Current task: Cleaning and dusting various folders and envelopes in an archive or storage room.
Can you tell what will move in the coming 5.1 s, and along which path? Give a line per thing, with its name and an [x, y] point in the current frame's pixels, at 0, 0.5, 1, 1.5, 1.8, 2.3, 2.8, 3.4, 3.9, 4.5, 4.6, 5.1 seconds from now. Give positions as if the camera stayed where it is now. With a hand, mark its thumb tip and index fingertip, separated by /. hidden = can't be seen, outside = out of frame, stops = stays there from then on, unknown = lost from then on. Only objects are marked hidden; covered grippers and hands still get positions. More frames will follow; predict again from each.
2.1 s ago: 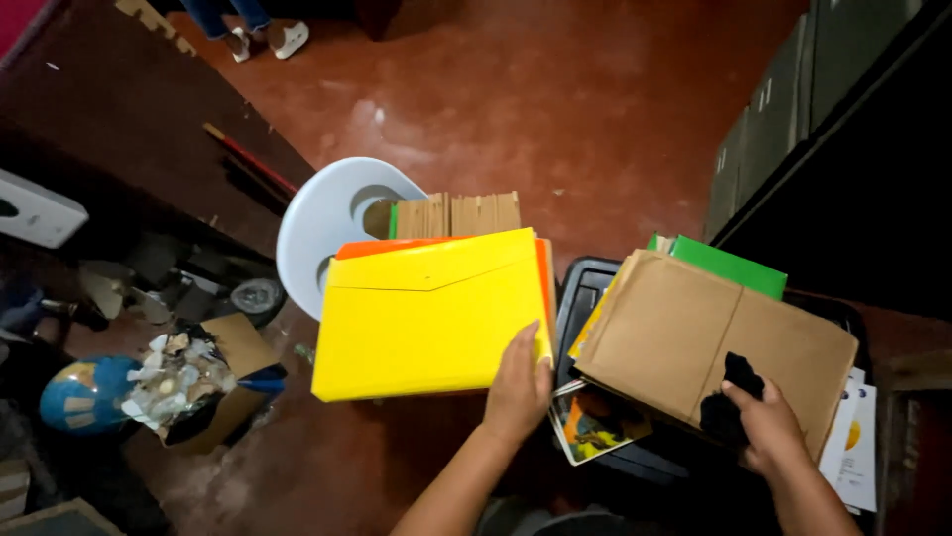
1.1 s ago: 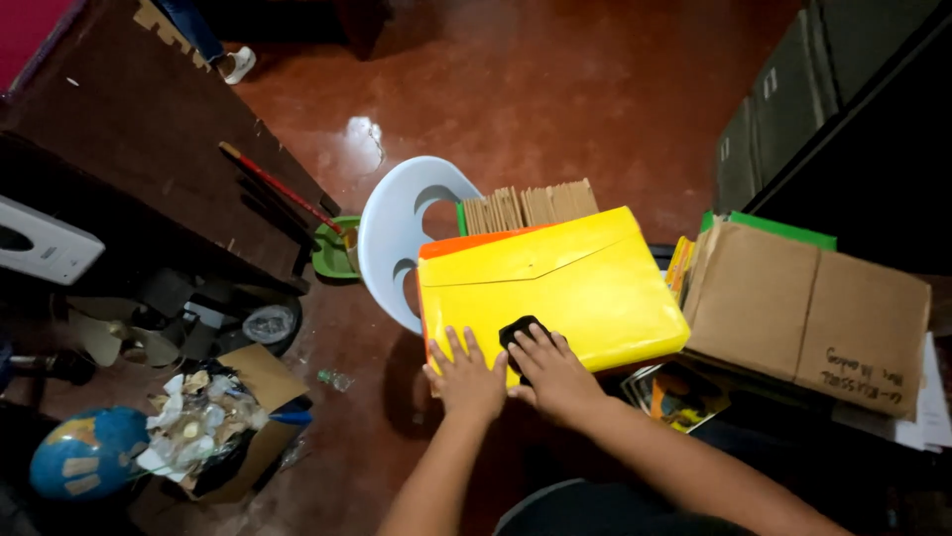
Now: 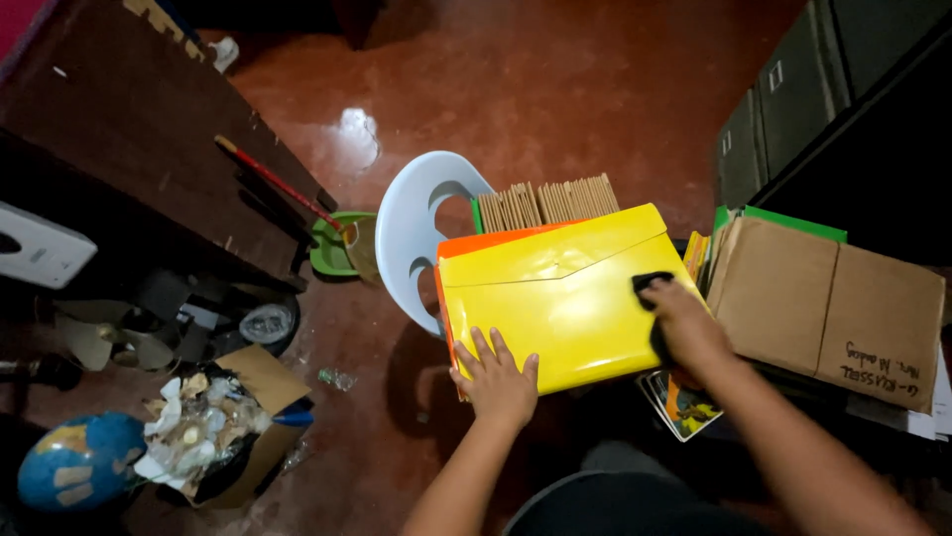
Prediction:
yellow envelope folder: [568, 302] [583, 314] [589, 305] [590, 298] [588, 300] [589, 305] [589, 305] [580, 300] [587, 300] stops
black dusting cloth: [654, 302] [635, 267] [492, 258] [491, 376] [458, 330] [602, 292] [521, 328] [653, 219] [515, 368] [632, 259] [564, 284] [544, 251]
left hand: [531, 354]/[493, 334] [499, 387]/[462, 363] [500, 397]/[464, 371] [484, 398]/[463, 369] [482, 398]/[458, 371] [484, 395]/[460, 370] stops
right hand: [662, 311]/[641, 293] [635, 257]/[639, 235] [483, 288]/[487, 255] [521, 403]/[490, 379] [479, 360]/[456, 333] [610, 327]/[599, 307] [549, 344]/[514, 327] [619, 244]/[648, 214] [549, 405]/[516, 380] [627, 296]/[625, 282] [571, 323]/[562, 308] [549, 283]/[541, 255]

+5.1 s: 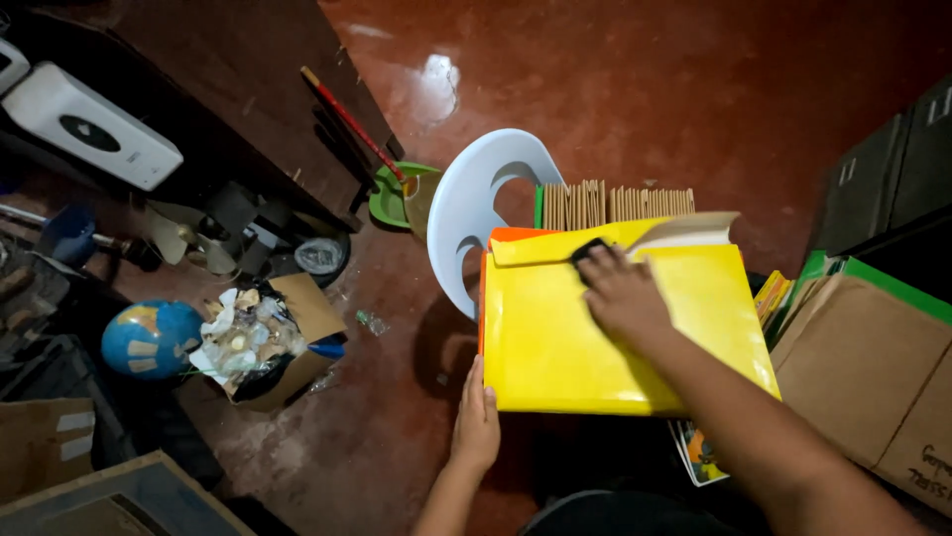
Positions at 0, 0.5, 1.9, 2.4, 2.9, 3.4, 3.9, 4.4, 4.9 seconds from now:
yellow envelope folder: [625, 325] [620, 323] [665, 296] [665, 277] [656, 275] [650, 309] [640, 335] [644, 309] [642, 308]
black dusting cloth: [591, 258] [743, 318] [798, 327] [809, 330] [787, 325] [796, 372] [808, 332] [790, 275] [656, 285]
left hand: [490, 388]/[480, 360] [485, 366]/[481, 348] [546, 297]/[551, 273] [523, 257]/[524, 245] [486, 270]/[484, 261] [469, 267]/[506, 283] [493, 323]/[488, 289] [528, 341]/[511, 297] [521, 339]/[508, 297]
right hand: [589, 293]/[588, 260] [729, 317]/[764, 290] [788, 311]/[796, 288] [805, 291]/[814, 261] [799, 282]/[804, 267] [785, 335]/[790, 298] [783, 349]/[786, 310] [772, 287]/[796, 255] [648, 316]/[643, 285]

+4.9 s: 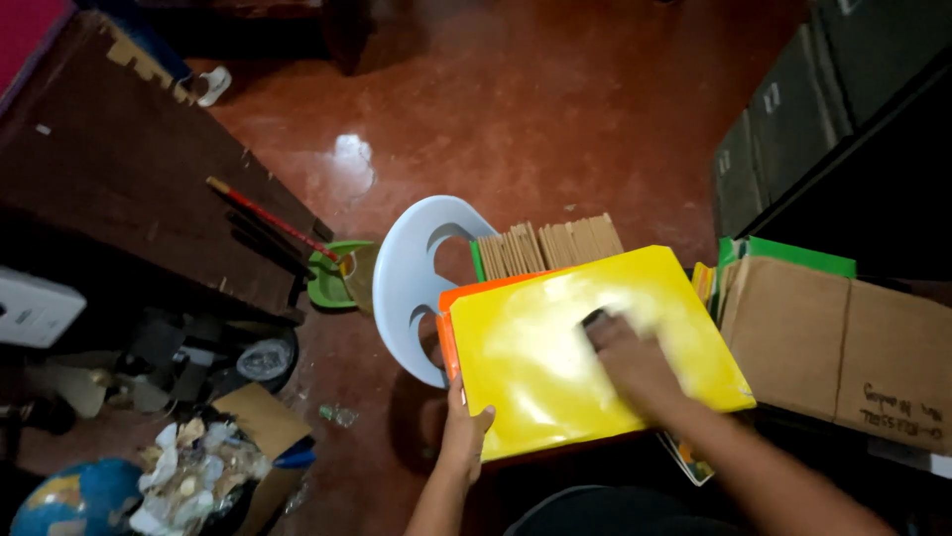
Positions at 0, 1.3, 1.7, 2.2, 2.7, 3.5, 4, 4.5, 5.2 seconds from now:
yellow envelope folder: [592, 351] [590, 354] [590, 350] [587, 351] [589, 346] [582, 359] [582, 363] [584, 356] [596, 377]
black dusting cloth: [598, 326] [593, 264] [568, 311] [654, 346] [493, 396] [591, 261] [529, 262] [557, 250] [557, 250]
left hand: [489, 415]/[467, 374] [473, 407]/[470, 393] [468, 403]/[471, 389] [468, 398]/[470, 383] [465, 402]/[467, 389] [483, 422]/[469, 397] [479, 428]/[464, 400] [484, 419]/[467, 390] [471, 415]/[470, 393]
right hand: [599, 358]/[586, 329] [586, 295]/[574, 270] [569, 336]/[561, 323] [660, 379]/[653, 351] [506, 426]/[487, 395] [593, 269]/[593, 255] [530, 263]/[531, 255] [638, 280]/[643, 254] [708, 349]/[725, 347]

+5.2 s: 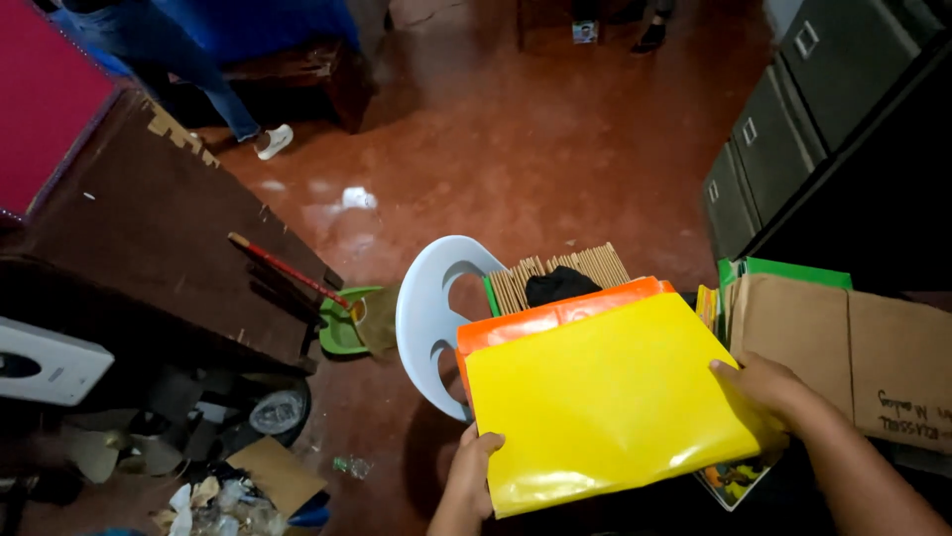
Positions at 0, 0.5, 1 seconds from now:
yellow envelope folder: [613, 402] [611, 430] [623, 431]
right hand: [719, 369]/[735, 368] [721, 428]/[710, 425] [756, 465]/[743, 449]

